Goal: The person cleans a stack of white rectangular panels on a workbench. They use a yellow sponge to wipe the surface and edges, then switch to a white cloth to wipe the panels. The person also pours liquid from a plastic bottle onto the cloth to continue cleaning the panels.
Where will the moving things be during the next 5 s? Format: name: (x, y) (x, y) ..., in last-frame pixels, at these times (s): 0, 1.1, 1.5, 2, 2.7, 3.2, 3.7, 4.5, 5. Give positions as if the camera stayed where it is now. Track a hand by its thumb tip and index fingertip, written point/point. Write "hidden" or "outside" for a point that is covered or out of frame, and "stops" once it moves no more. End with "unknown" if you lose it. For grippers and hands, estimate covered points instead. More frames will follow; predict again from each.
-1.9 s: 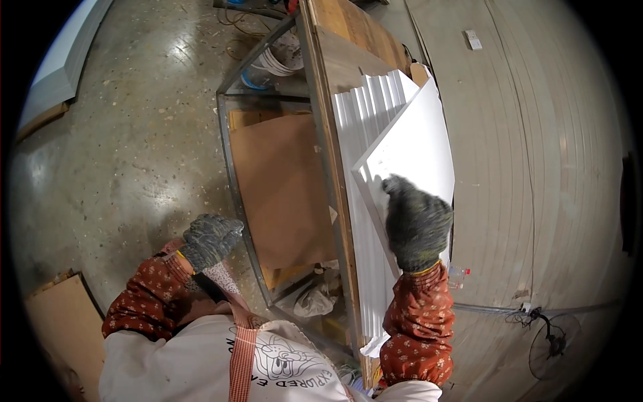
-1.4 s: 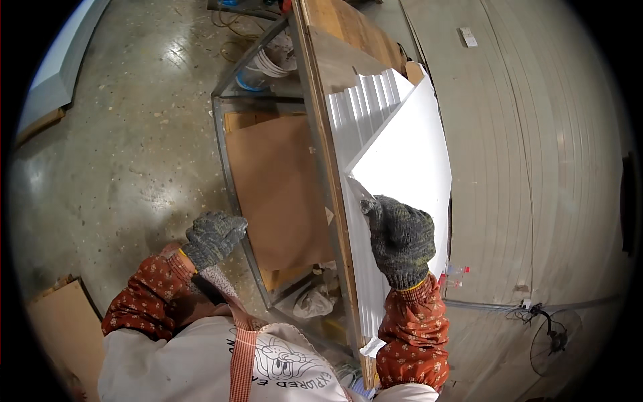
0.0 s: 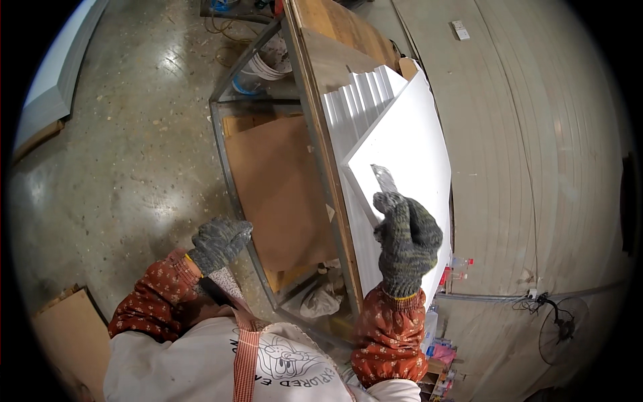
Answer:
large white panel: (407, 161) (412, 204) (395, 194) (409, 186) (386, 179) stops
small metal scraper blade: (385, 180) (382, 316) (398, 330) hidden hidden hidden hidden hidden hidden
white cloth: hidden (397, 336) (397, 336) (397, 336) (397, 336) (410, 325) (462, 323) (374, 255) (408, 299)
left hand: (240, 238)/(248, 224) (313, 140)/(324, 116) (274, 100)/(278, 67) (401, 167)/(414, 143) (371, 158)/(378, 136) (413, 205)/(432, 185) (437, 320)/(463, 294) (368, 259)/(370, 246) (395, 307)/(410, 298)
right hand: (395, 202)/(387, 202) (372, 333)/(383, 324) (386, 345)/(394, 339) (435, 330)/(434, 332) (401, 332)/(415, 325) (418, 330)/(420, 328) (463, 322)/(466, 314) (420, 290)/(428, 284) (423, 294)/(429, 288)

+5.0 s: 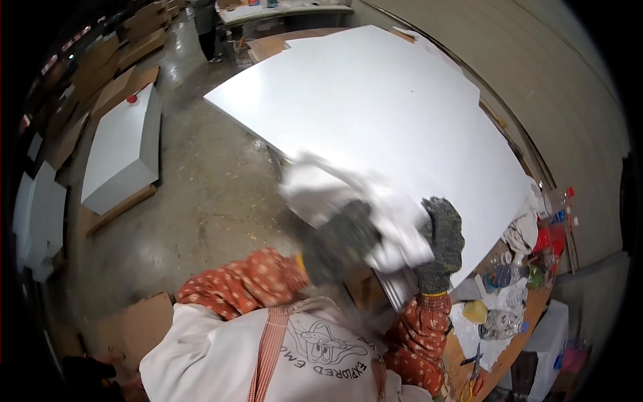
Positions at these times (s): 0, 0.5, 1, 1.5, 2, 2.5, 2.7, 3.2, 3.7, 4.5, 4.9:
large white panel: (357, 126) (357, 126) (370, 126) (372, 127) (365, 117) stops
white cloth: (352, 206) (191, 90) (236, 85) (232, 52) (345, 124) (360, 143) (356, 146) (310, 146) (222, 141) (201, 165) (199, 169)
clear plastic bottle with white cap: (492, 265) (492, 265) (492, 265) (492, 265) (492, 265) (488, 266) (480, 269) (490, 202) (449, 150) (314, 80) (304, 92)
left hand: (353, 230)/(367, 210) (201, 107)/(197, 100) (225, 102)/(228, 77) (223, 70)/(225, 51) (330, 139)/(346, 128) (330, 167)/(356, 147) (343, 150)/(371, 129) (316, 161)/(327, 139) (222, 138)/(214, 118) (183, 157)/(175, 148) (182, 159)/(176, 151)
right hand: (422, 218)/(428, 205) (430, 216)/(430, 207) (449, 240)/(457, 229) (427, 243)/(436, 233) (485, 289)/(501, 284) (489, 261)/(514, 255) (489, 255)/(508, 246) (528, 194)/(549, 178) (469, 125)/(478, 106) (322, 95)/(313, 62) (317, 88)/(306, 78)

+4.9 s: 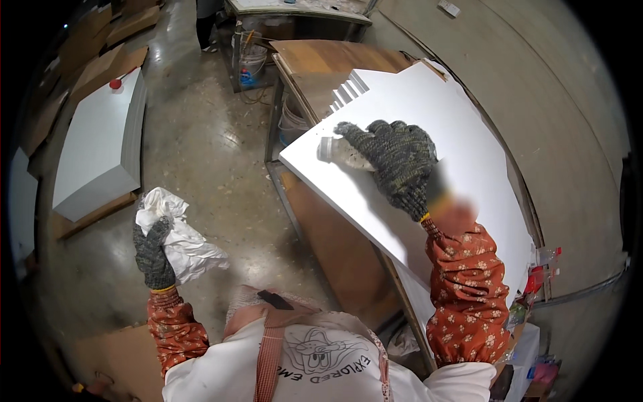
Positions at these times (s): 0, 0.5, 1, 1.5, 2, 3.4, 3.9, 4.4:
white cloth: (183, 236) (184, 170) (314, 169) (279, 156) (249, 148) (297, 183) (349, 141) (393, 255)
clear plastic bottle with white cap: (347, 153) (354, 151) (483, 186) (490, 225) (490, 225) (468, 238) (517, 369) outside
left hand: (158, 223)/(148, 204) (179, 178)/(165, 138) (301, 173)/(327, 161) (264, 153)/(299, 152) (237, 140)/(268, 140) (303, 180)/(337, 169) (387, 125)/(397, 112) (419, 241)/(440, 224)
right hand: (369, 154)/(352, 131) (367, 169)/(367, 131) (453, 187)/(491, 161) (459, 222)/(504, 209) (463, 222)/(508, 213) (433, 222)/(467, 211) (504, 357)/(529, 365) outside

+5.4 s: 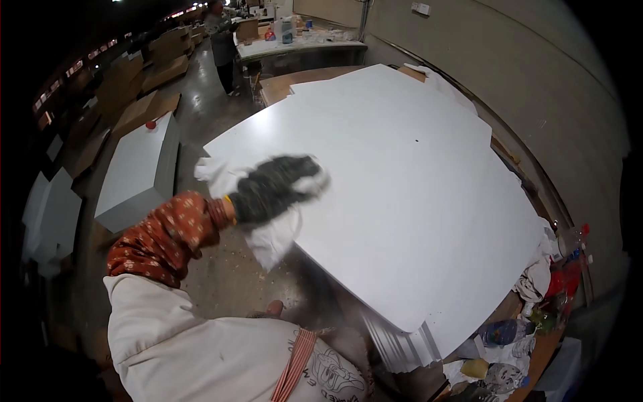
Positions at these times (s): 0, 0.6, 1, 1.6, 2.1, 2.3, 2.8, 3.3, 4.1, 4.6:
large white panel: (377, 176) (377, 176) (373, 190) (348, 147) (335, 149) (328, 151) (311, 136) (352, 147) (367, 162) (363, 169)
white cloth: (271, 219) (216, 155) (197, 148) (263, 143) (219, 211) (237, 224) (221, 187) (238, 210) (260, 227) (271, 237)
yellow sponge: (474, 369) (474, 369) (474, 369) (474, 369) (474, 369) (474, 369) (474, 369) (474, 369) (461, 372) (449, 376)
left hand: (308, 195)/(319, 174) (217, 128)/(215, 123) (196, 154)/(198, 136) (255, 148)/(263, 132) (214, 216)/(218, 200) (226, 206)/(231, 186) (234, 160)/(243, 148) (237, 163)/(243, 151) (255, 192)/(267, 183) (272, 208)/(284, 199)
right hand: (487, 362)/(503, 362) (430, 359)/(465, 355) (417, 318)/(434, 290) (255, 240)/(250, 214) (349, 257)/(365, 235) (343, 215)/(341, 188) (294, 185)/(290, 160) (298, 221)/(299, 199) (478, 354)/(481, 349) (438, 371)/(472, 368)

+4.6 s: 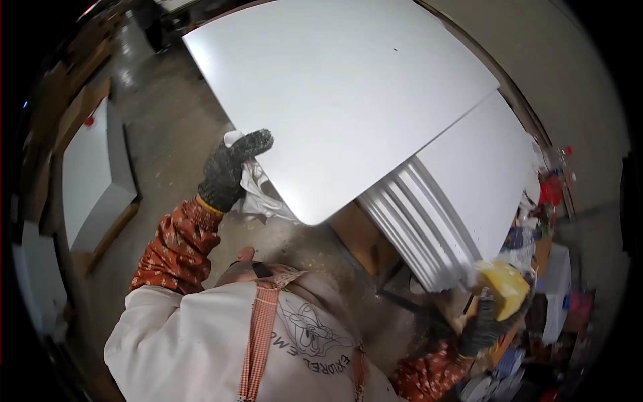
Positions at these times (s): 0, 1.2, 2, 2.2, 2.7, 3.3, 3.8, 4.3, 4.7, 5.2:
large white panel: (342, 90) (325, 93) (333, 72) (333, 72) (333, 72) (333, 72) (333, 72) (333, 72) (336, 79) (279, 74)
white cloth: (256, 191) (264, 196) (162, 219) (151, 230) (153, 189) (210, 54) (272, 172) (211, 197) (206, 216) (133, 187)
yellow sponge: (504, 286) (344, 309) (231, 100) (208, 41) (227, 73) (383, 390) (424, 354) (445, 338) (383, 235) (289, 143)
left hand: (250, 153)/(262, 139) (276, 172)/(296, 157) (155, 193)/(161, 192) (136, 208)/(141, 210) (138, 173)/(148, 167) (218, 56)/(221, 39) (292, 201)/(300, 162) (234, 213)/(248, 210) (240, 142)/(262, 143) (152, 130)/(166, 126)
right hand: (490, 285)/(516, 274) (321, 275)/(381, 262) (233, 127)/(231, 79) (201, 55)/(206, 33) (220, 90)/(232, 59) (360, 366)/(417, 384) (402, 336)/(441, 337) (427, 323)/(448, 319) (364, 243)/(391, 213) (251, 142)/(285, 112)

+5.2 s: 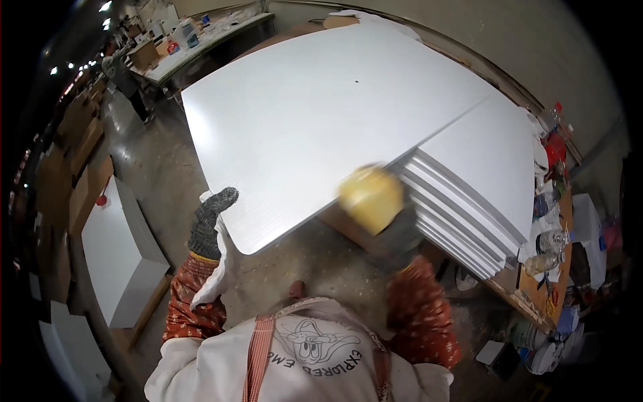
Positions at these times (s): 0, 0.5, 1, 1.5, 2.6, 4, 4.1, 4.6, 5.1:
large white panel: (311, 121) (305, 115) (306, 115) (289, 104) (282, 106) (318, 75) (318, 75) (319, 79) (301, 70)
white cloth: (216, 256) (187, 221) (183, 212) (182, 219) (192, 213) (215, 170) (188, 156) (180, 200) (175, 183)
yellow sponge: (371, 198) (258, 209) (249, 196) (253, 173) (316, 162) (443, 191) (491, 206) (525, 223) hidden
left hand: (218, 202)/(230, 195) (199, 168)/(208, 166) (197, 161)/(203, 156) (183, 161)/(191, 155) (183, 198)/(183, 187) (262, 158)/(264, 142) (222, 166)/(219, 149) (154, 187)/(158, 182) (163, 184)/(155, 169)
right hand: (340, 203)/(360, 173) (265, 202)/(264, 172) (248, 197)/(252, 157) (253, 176)/(249, 144) (314, 159)/(318, 132) (427, 182)/(436, 174) (474, 197)/(484, 188) (519, 223)/(542, 224) (522, 168)/(529, 156)

